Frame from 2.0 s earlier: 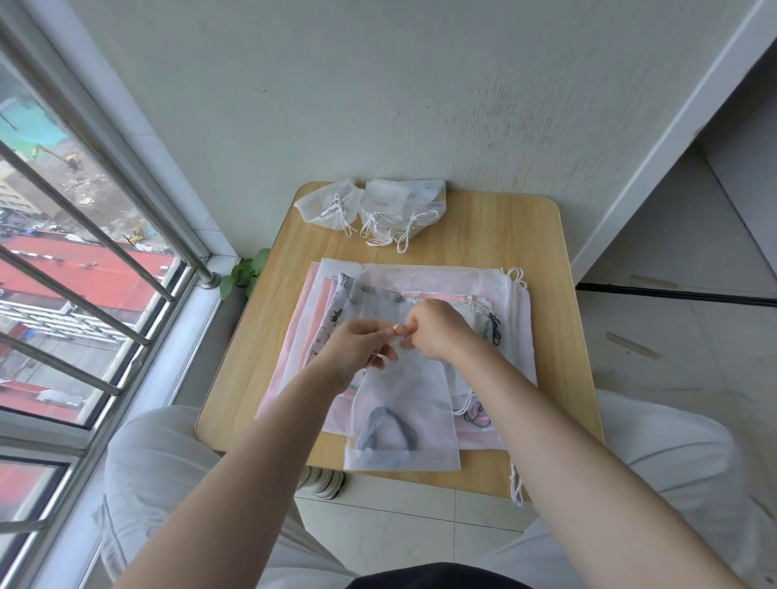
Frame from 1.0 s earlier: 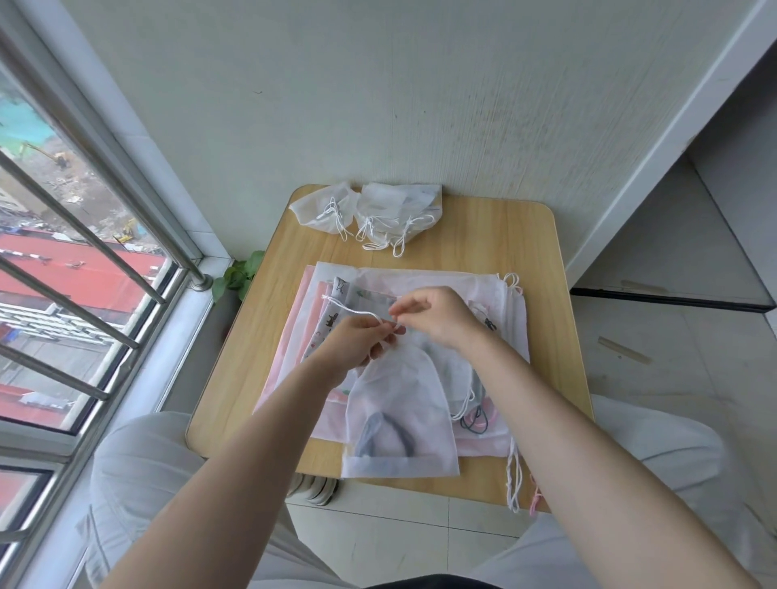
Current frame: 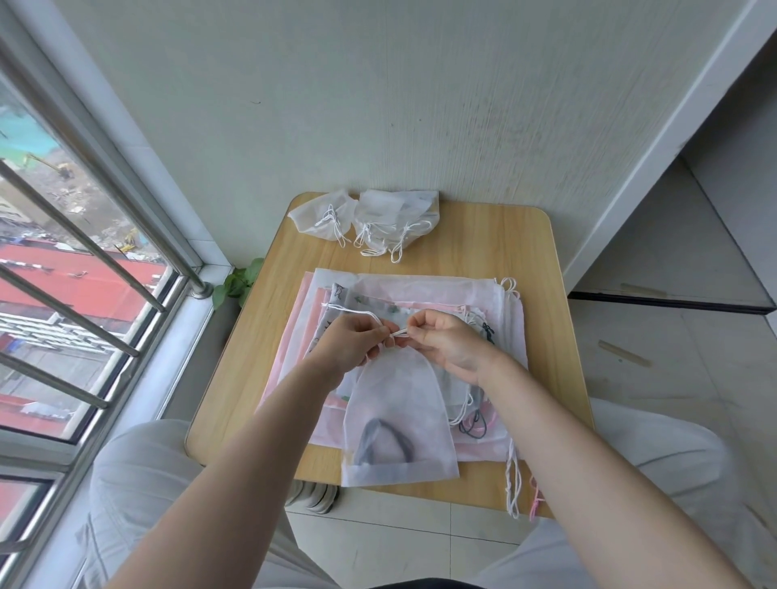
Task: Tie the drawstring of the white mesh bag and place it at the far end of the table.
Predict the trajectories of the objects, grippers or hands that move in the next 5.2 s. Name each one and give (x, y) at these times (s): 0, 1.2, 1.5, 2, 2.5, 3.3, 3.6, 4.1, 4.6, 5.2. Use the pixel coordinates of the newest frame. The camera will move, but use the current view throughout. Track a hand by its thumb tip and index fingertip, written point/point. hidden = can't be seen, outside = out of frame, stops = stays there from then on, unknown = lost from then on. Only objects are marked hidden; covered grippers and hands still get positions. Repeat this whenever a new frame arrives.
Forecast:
white mesh bag with dark band inside: (398, 418) (401, 419) (394, 419) (387, 425) (387, 424) (388, 408) (392, 399) (395, 378) (383, 191) (386, 207)
left hand: (384, 331)/(389, 344) (397, 341)/(385, 350) (394, 339)/(385, 333) (400, 341)/(401, 340) (400, 344)/(393, 348) (389, 324)/(388, 336) (372, 338)/(364, 346) (407, 316)/(396, 307) (371, 217)/(364, 227) (426, 341)/(419, 312)
right hand: (405, 333)/(408, 329) (411, 336)/(401, 338) (403, 336)/(405, 342) (403, 343)/(407, 347) (406, 346)/(410, 349) (401, 330)/(400, 327) (417, 317)/(425, 319) (397, 291)/(407, 287) (409, 185)/(406, 165) (461, 322)/(453, 317)

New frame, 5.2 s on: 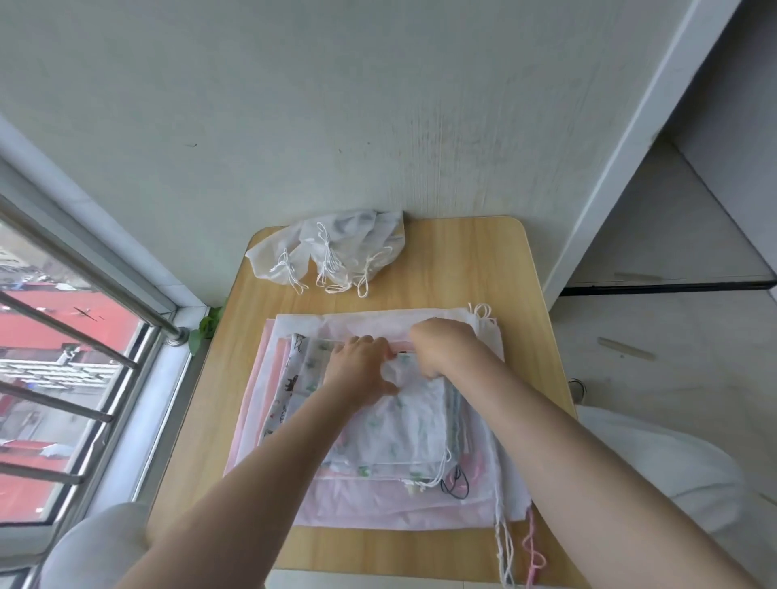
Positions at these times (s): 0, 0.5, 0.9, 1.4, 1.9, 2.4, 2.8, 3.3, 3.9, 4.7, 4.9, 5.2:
white mesh bag with pink items inside: (391, 415) (402, 412) (367, 462) (317, 490) (337, 474) (340, 504) (350, 504) (349, 504) (351, 510) (339, 531) (340, 524) (344, 515)
left hand: (399, 386)/(389, 353) (412, 349)/(402, 364) (374, 362)/(368, 369) (322, 377)/(321, 371) (270, 373)/(271, 357) (299, 373)/(290, 408) (317, 391)/(295, 415) (313, 379)/(302, 411) (354, 386)/(323, 419) (355, 380)/(369, 396) (353, 374)/(364, 392) (354, 376)/(358, 384)
right hand: (433, 363)/(425, 356) (412, 337)/(414, 326) (388, 366)/(382, 361) (333, 385)/(369, 382) (395, 340)/(408, 357) (396, 330)/(413, 344) (379, 371)/(388, 376) (383, 370)/(391, 381) (357, 390)/(393, 404) (331, 346)/(334, 345) (347, 347)/(356, 379) (358, 392)/(365, 409)

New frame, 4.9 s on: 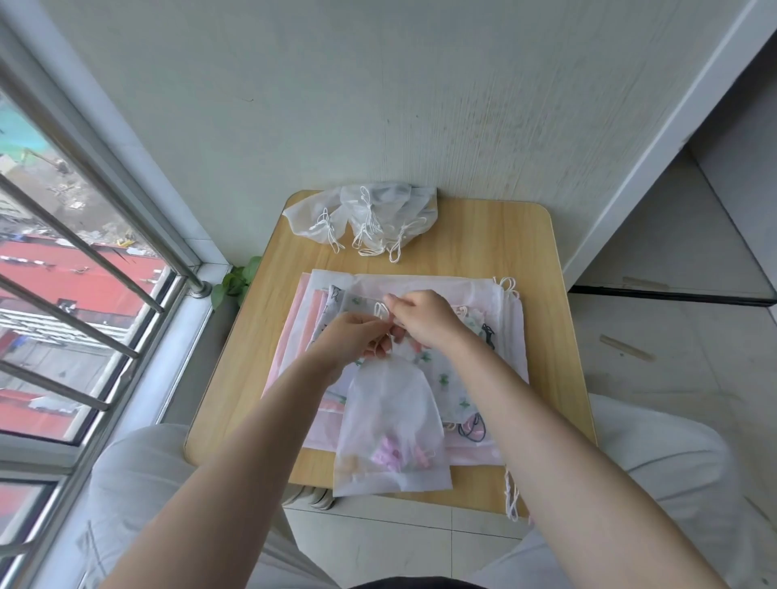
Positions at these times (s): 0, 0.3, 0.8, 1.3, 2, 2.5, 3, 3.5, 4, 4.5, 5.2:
left hand: (390, 322)/(399, 339) (390, 325)/(391, 334) (393, 343)/(396, 330) (386, 327)/(386, 319) (372, 319)/(377, 325) (351, 332)/(348, 336) (386, 329)/(365, 348) (393, 326)/(401, 333) (391, 333)/(401, 345) (386, 329)/(393, 346) (401, 335)/(389, 339)
right hand: (387, 297)/(392, 327) (393, 338)/(399, 353) (397, 329)/(391, 331) (384, 337)/(379, 339) (427, 293)/(442, 308) (392, 349)/(410, 351) (424, 338)/(416, 340) (404, 339)/(408, 343) (401, 298)/(388, 268) (412, 332)/(406, 334) (405, 347)/(405, 337)

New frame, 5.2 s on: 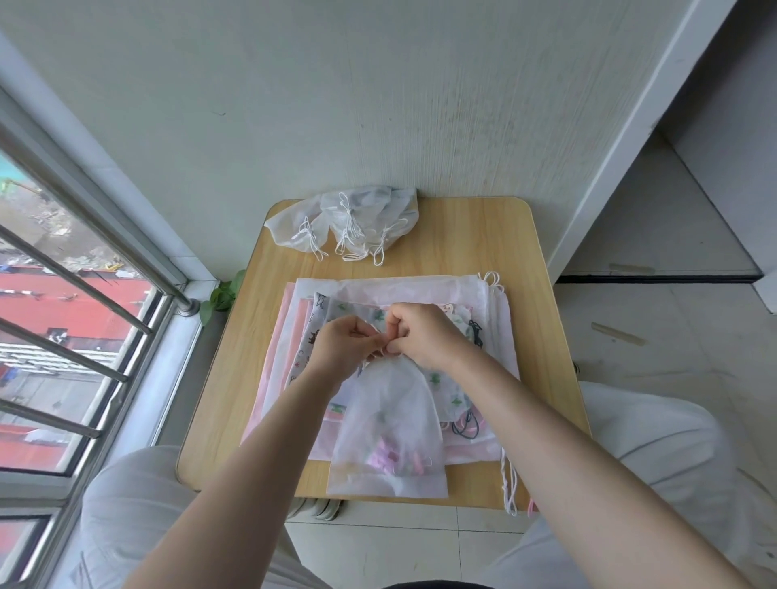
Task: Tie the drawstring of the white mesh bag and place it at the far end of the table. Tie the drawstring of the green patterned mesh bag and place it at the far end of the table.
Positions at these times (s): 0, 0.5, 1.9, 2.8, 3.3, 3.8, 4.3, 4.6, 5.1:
white mesh bag with pink items inside: (390, 429) (389, 424) (390, 421) (376, 417) (379, 407) (374, 411) (399, 306) (364, 175) (366, 210)
left hand: (388, 338)/(376, 342) (401, 343)/(380, 353) (384, 339)/(362, 357) (389, 336)/(384, 333) (376, 324)/(368, 339) (361, 344)/(349, 346) (377, 257)/(362, 259) (352, 203)/(353, 218) (379, 251)/(371, 261)
right hand: (393, 349)/(392, 339) (397, 338)/(394, 333) (406, 339)/(391, 341) (393, 339)/(396, 341) (399, 328)/(414, 337) (406, 324)/(409, 322) (401, 274)/(414, 272) (372, 186)/(367, 145) (409, 236)/(410, 239)

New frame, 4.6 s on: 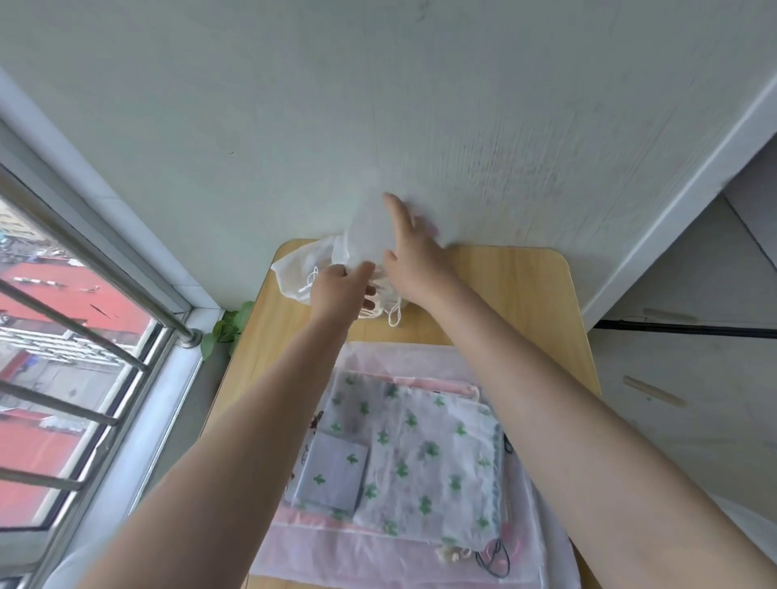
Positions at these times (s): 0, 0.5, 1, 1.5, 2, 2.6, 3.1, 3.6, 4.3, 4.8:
white mesh bag with pink items inside: (382, 231) (382, 267) stops
green cactus-patterned mesh bag: (402, 457) (402, 457) (411, 468) (424, 462) (418, 476) (440, 494) (413, 522) (409, 527) stops
left hand: (367, 266)/(368, 282) (395, 323)/(385, 334) (427, 398)/(427, 386) (465, 398)/(460, 392) (430, 381)/(430, 382) (368, 426)/(374, 404) (315, 383)/(318, 391) (293, 385)/(303, 396) (280, 402)/(284, 405) (281, 399)/(286, 401)
right hand: (391, 248)/(388, 201) (431, 305)/(432, 309) (492, 414)/(488, 403) (459, 385)/(472, 379) (490, 389)/(498, 401) (423, 383)/(417, 378) (402, 398)/(445, 409) (492, 348)/(494, 377) (484, 364)/(482, 365) (472, 389)/(466, 390)

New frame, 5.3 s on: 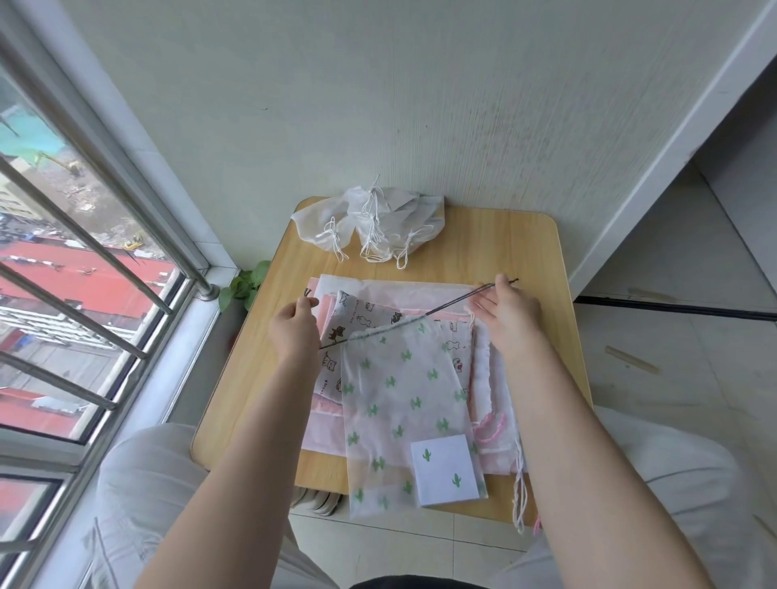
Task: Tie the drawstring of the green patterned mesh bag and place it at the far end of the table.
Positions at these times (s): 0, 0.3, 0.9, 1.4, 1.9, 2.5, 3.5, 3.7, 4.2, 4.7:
left hand: (301, 303)/(318, 302) (324, 300)/(332, 310) (343, 340)/(339, 351) (367, 295)/(367, 284) (407, 315)/(408, 331) (419, 312)/(424, 323) (407, 336)/(412, 321) (396, 331)/(402, 318) (396, 322)/(396, 315) (400, 325)/(399, 317)
right hand: (497, 276)/(487, 286) (495, 277)/(495, 294) (457, 330)/(462, 334) (441, 284)/(435, 272) (409, 329)/(439, 347) (407, 284)/(402, 295) (413, 325)/(411, 331) (405, 331)/(398, 329) stops

